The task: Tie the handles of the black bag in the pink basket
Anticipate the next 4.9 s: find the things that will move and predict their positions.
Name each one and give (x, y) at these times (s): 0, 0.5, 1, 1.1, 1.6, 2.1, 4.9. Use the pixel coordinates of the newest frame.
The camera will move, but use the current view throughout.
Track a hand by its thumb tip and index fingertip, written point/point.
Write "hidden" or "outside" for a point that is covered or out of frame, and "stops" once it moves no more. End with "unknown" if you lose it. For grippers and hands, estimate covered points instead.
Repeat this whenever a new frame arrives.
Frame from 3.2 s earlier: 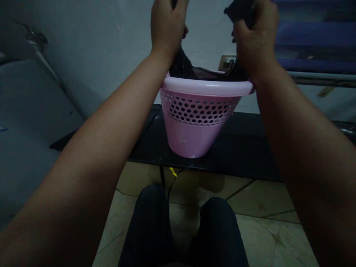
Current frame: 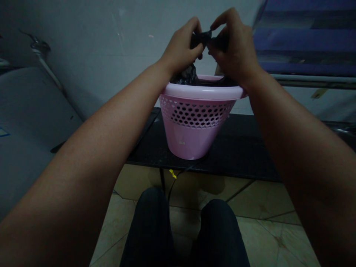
black plastic bag: (190, 78) (192, 78) (191, 78) (191, 79) (192, 80) (200, 81) (198, 83)
left hand: (200, 47)/(198, 38) (202, 36)/(209, 47) (204, 55)/(210, 58) (205, 56)/(212, 57) (208, 58)/(211, 58) (211, 54)/(210, 51) (209, 48)/(214, 45)

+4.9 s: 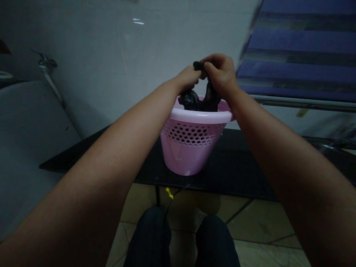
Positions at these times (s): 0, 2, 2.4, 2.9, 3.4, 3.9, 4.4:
left hand: (204, 76)/(208, 74) (201, 75)/(203, 73) (201, 76)/(203, 76) (202, 72)/(205, 74) (203, 68)/(205, 70) (205, 70)/(206, 73) (202, 68)/(203, 71)
right hand: (199, 62)/(198, 66) (204, 70)/(207, 69) (202, 75)/(201, 76) (205, 74)/(204, 72) (207, 70)/(205, 64) (209, 66)/(208, 60) unknown

